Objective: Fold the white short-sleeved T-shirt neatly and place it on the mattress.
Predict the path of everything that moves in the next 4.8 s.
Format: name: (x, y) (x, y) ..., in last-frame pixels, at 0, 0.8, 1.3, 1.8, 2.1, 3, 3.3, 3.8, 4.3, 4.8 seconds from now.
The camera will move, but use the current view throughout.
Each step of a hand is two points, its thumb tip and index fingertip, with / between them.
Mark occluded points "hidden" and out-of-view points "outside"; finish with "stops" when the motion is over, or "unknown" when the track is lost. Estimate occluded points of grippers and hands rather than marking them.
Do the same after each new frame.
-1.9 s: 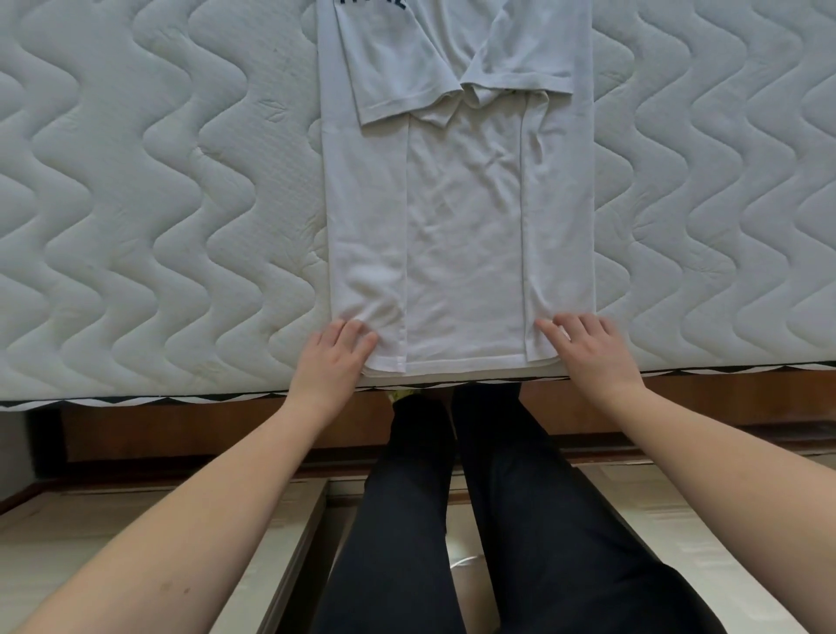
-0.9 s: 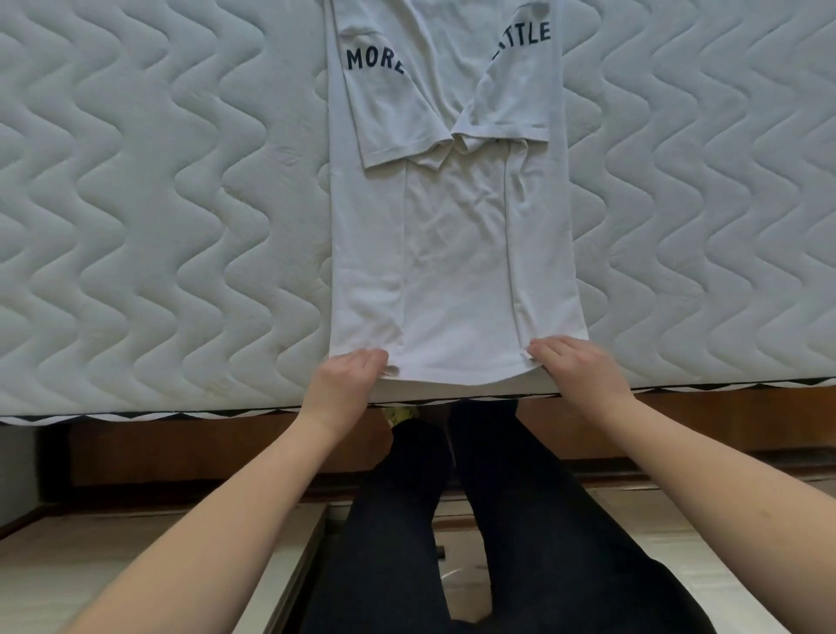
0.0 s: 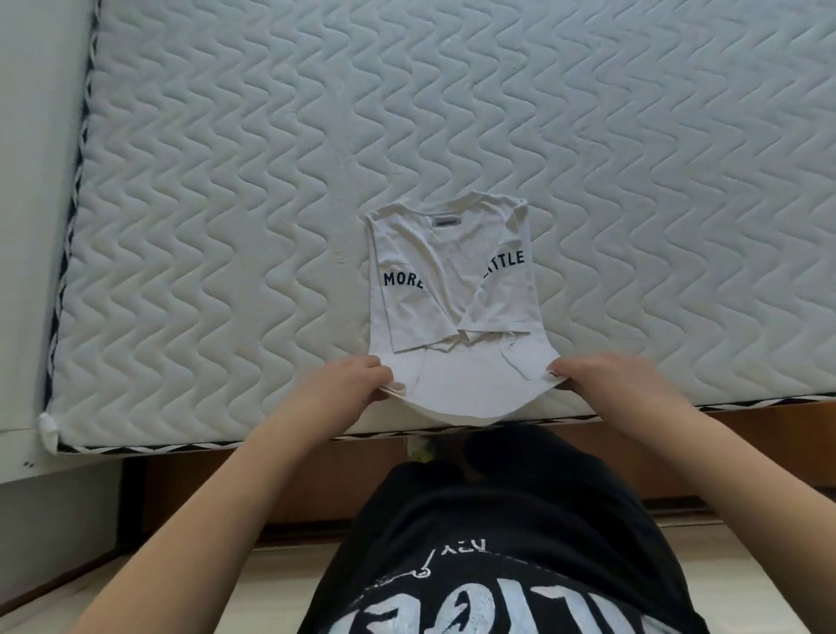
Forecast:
white printed T-shirt: (460, 311) (451, 253) (452, 267) (452, 288) (452, 290) (446, 233) (441, 110) (453, 219) stops
left hand: (392, 382)/(388, 379) (389, 242)/(391, 244) (390, 205)/(391, 205) (391, 209)/(393, 209) (387, 210)/(388, 208) (375, 178)/(366, 173) (337, 95)/(328, 89) (383, 315)/(388, 288) (372, 274)/(366, 275) (382, 278)/(375, 283)
right hand: (555, 373)/(554, 373) (515, 225)/(509, 224) (500, 195)/(499, 195) (491, 200)/(493, 200) (495, 213)/(496, 197) (510, 172)/(515, 167) (546, 78)/(541, 79) (548, 292)/(532, 287) (535, 263)/(541, 259) (529, 259)/(536, 262)

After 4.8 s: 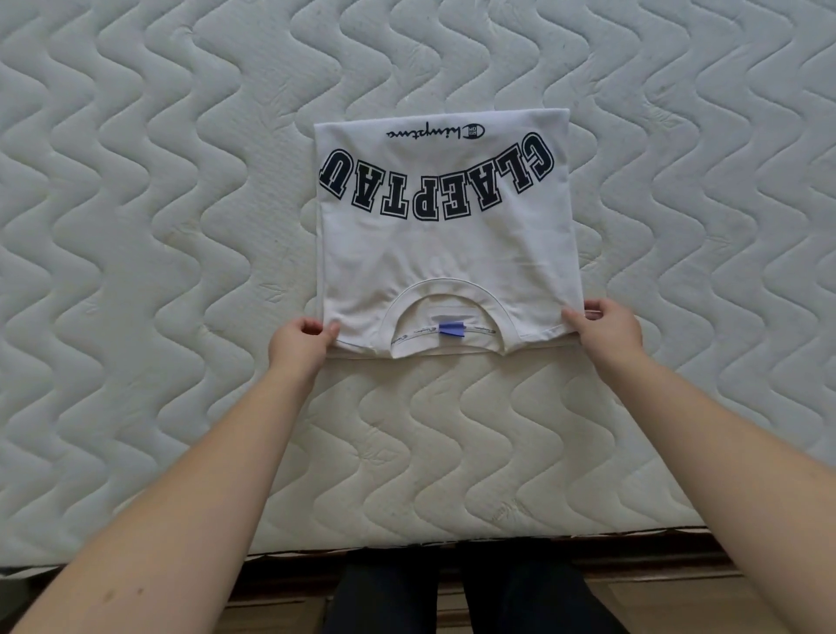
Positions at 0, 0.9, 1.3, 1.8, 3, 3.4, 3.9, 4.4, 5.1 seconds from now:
white printed T-shirt: (448, 235) (445, 237) (439, 252) (409, 298) (335, 323) (335, 323) (333, 331) (326, 331) (180, 420)
left hand: (337, 323)/(327, 332) (339, 333)/(324, 328) (316, 329)/(312, 327) (254, 298)/(248, 293) (208, 403)/(221, 395) (245, 468)/(258, 466) (289, 443)/(287, 444) (277, 434)/(298, 427) outside
right hand: (563, 308)/(571, 309) (550, 312)/(562, 324) (547, 343)/(544, 356) (433, 442)/(438, 449) (266, 363)/(269, 388) (243, 248)/(238, 225) (246, 249)/(256, 223) (237, 242)/(263, 233) (316, 269)/(327, 287)

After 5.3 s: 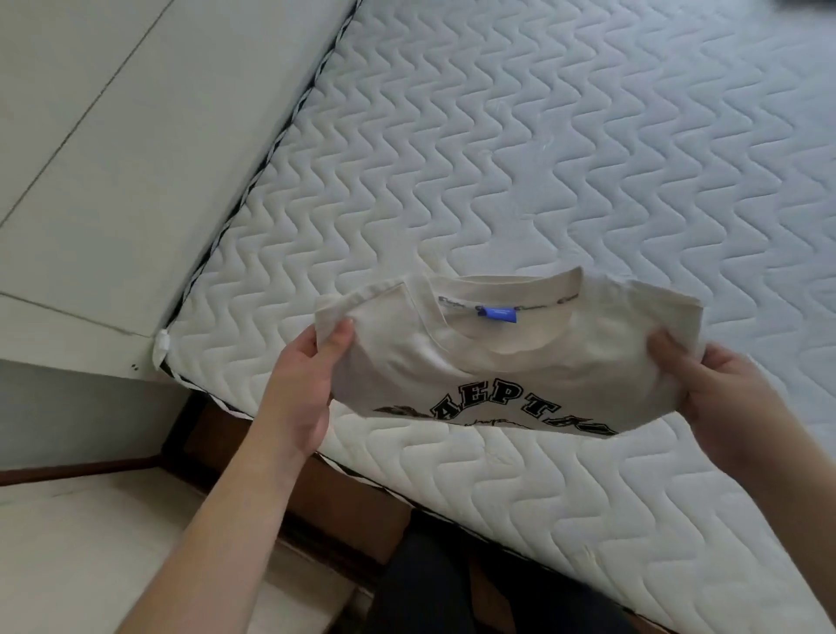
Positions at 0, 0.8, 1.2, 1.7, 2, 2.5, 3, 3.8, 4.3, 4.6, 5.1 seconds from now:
white printed T-shirt: (509, 363) (650, 628) outside hidden hidden hidden hidden hidden hidden hidden hidden
left hand: (353, 320)/(363, 313) (484, 382)/(527, 401) outside unknown
right hand: (658, 339)/(633, 343) outside unknown

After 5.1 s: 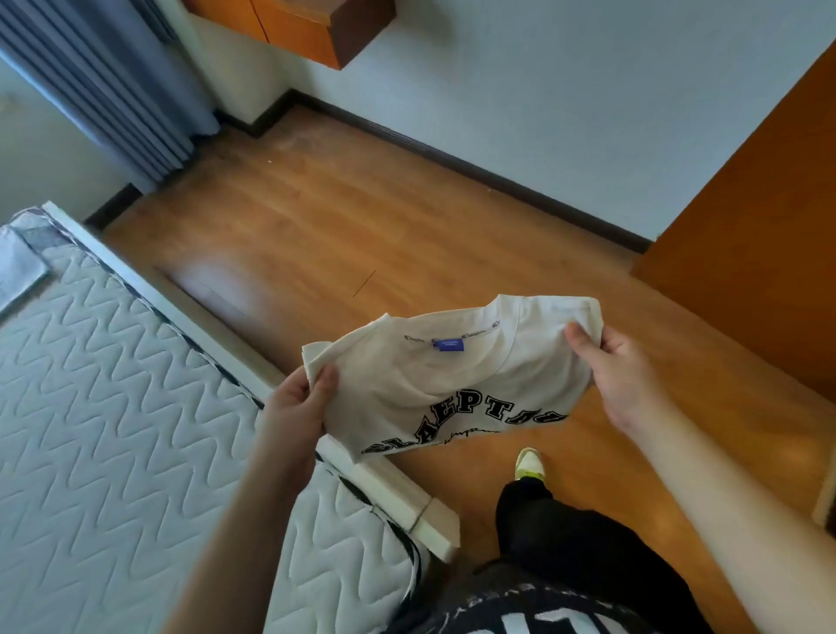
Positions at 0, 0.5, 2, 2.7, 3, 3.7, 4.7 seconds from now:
white printed T-shirt: (453, 379) (486, 248) (163, 33) outside outside outside outside
left hand: (336, 363)/(351, 359) (366, 253)/(380, 247) (64, 48)/(80, 43) outside outside outside outside
right hand: (567, 322)/(554, 321) (574, 181)/(559, 200) outside outside outside outside outside

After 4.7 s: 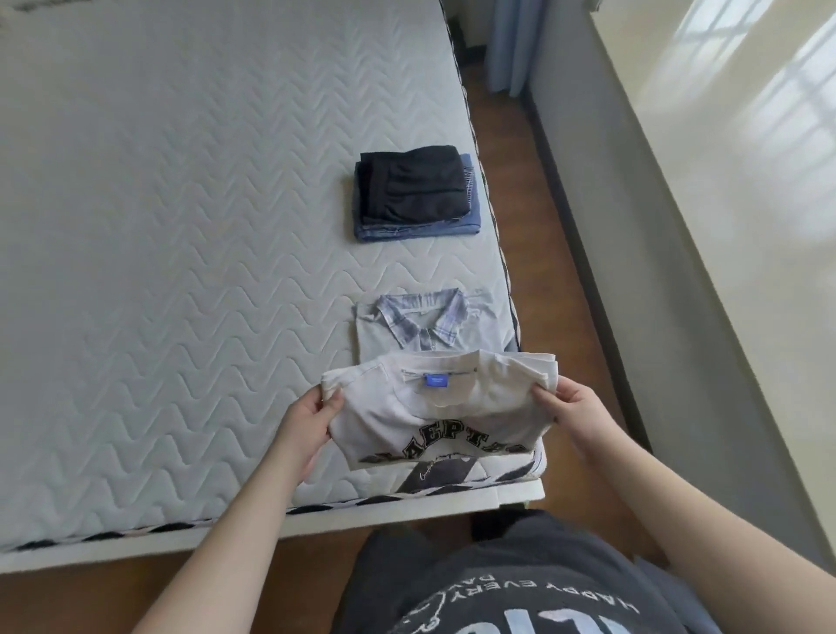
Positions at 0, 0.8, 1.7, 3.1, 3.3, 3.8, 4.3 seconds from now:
white printed T-shirt: (440, 412) (430, 343) (434, 353) stops
left hand: (341, 393)/(349, 383) (357, 306)/(358, 304) (369, 410)/(358, 414) (386, 388)/(377, 367) (395, 343)/(385, 322) (401, 334)/(395, 310) (406, 355)/(395, 329)
right hand: (533, 389)/(521, 383) (490, 301)/(484, 298) (497, 389)/(516, 396) (472, 377)/(479, 352) (462, 328)/(473, 303) (450, 318)/(460, 290) (455, 333)/(464, 308)

